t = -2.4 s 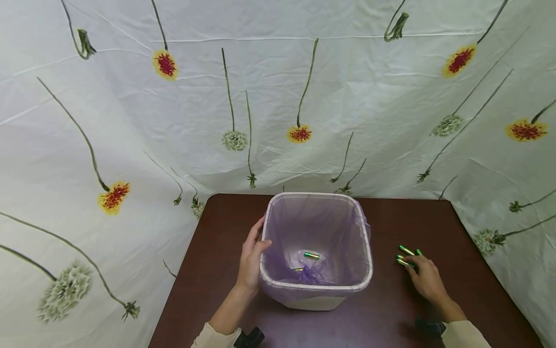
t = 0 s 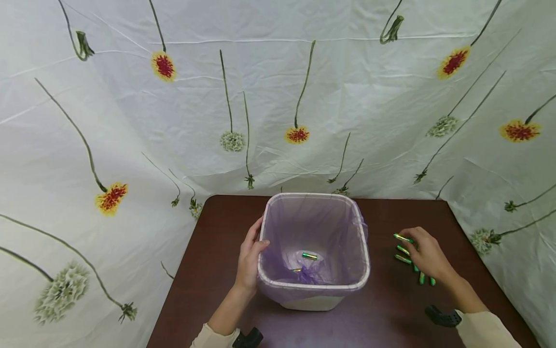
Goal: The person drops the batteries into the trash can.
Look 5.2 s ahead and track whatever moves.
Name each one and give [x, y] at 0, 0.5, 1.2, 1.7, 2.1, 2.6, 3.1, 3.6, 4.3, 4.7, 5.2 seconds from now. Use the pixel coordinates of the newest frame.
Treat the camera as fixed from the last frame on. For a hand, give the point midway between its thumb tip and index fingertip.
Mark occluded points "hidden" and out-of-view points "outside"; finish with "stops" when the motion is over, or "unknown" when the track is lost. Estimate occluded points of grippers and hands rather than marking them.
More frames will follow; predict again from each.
green and gold battery: [403, 239] [399, 234] [394, 224] [390, 215] [389, 211] [383, 203] [365, 200] [343, 198] [321, 201] [310, 230] [295, 269]
right hand: [388, 239] [384, 233] [379, 224] [375, 216] [374, 212] [369, 205] [351, 201] [328, 200] [306, 203] [303, 199] [313, 201]

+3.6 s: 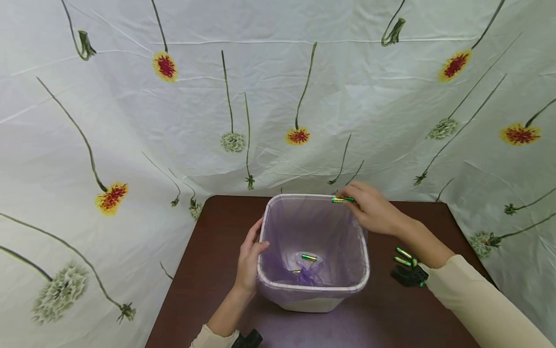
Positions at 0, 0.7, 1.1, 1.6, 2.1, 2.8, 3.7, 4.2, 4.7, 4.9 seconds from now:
green and gold battery: [343, 199] [321, 202] [310, 231] [295, 270] stops
right hand: [329, 201] [307, 204] [304, 200] [314, 202] [326, 203] [352, 208] [369, 214] [378, 218] [382, 227] [383, 233]

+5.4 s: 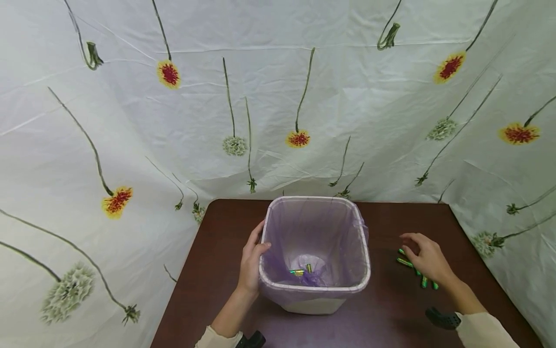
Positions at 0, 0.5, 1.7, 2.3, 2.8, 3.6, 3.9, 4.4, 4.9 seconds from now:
green and gold battery: [405, 262] [405, 262] [403, 264] [410, 258] [411, 252] [405, 238] [399, 231] [392, 224] [385, 214]
right hand: [388, 243] [391, 252] [387, 262] [393, 256] [394, 250] [386, 236] [381, 231] [374, 223] [367, 214]

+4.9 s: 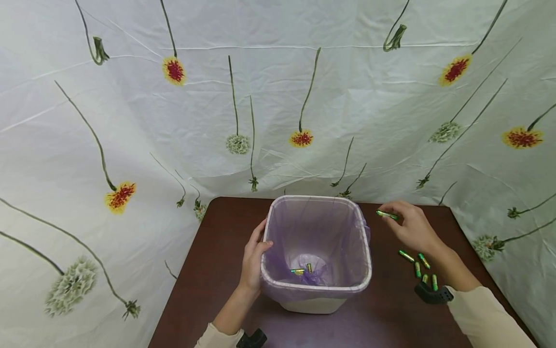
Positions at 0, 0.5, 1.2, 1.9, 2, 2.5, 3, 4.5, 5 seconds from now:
green and gold battery: [387, 215] [373, 208] [338, 202] [317, 232] [314, 237] [298, 259] stops
right hand: [368, 215] [355, 208] [321, 204] [327, 204] [328, 204] [342, 206] [364, 209] [393, 227] [398, 241]

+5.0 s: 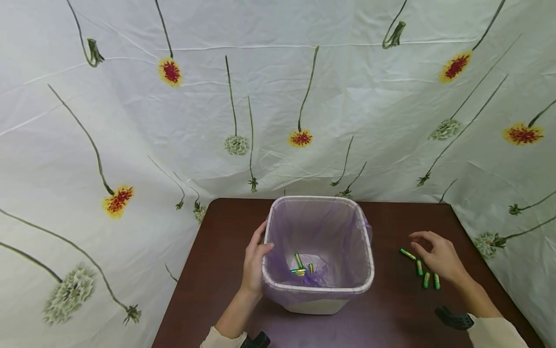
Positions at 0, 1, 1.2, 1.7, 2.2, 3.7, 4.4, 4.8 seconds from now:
green and gold battery: [427, 279] hidden hidden hidden [430, 279] [428, 278] [431, 265] [426, 257]
right hand: [399, 240] [404, 264] [407, 267] [409, 275] [412, 277] [416, 277] [418, 264] [414, 256]

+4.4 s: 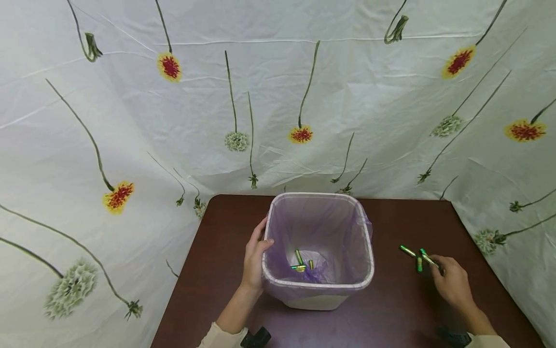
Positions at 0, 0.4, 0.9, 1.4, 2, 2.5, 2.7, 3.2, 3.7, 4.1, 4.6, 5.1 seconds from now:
green and gold battery: [431, 262] [426, 254] [417, 240] [404, 220] [384, 204] [359, 199] [350, 200] [324, 227] [298, 255] stops
right hand: [418, 261] [414, 253] [403, 240] [391, 221] [370, 205] [346, 201] [337, 202] [330, 194] [346, 200] [356, 203] [371, 209] [383, 213]

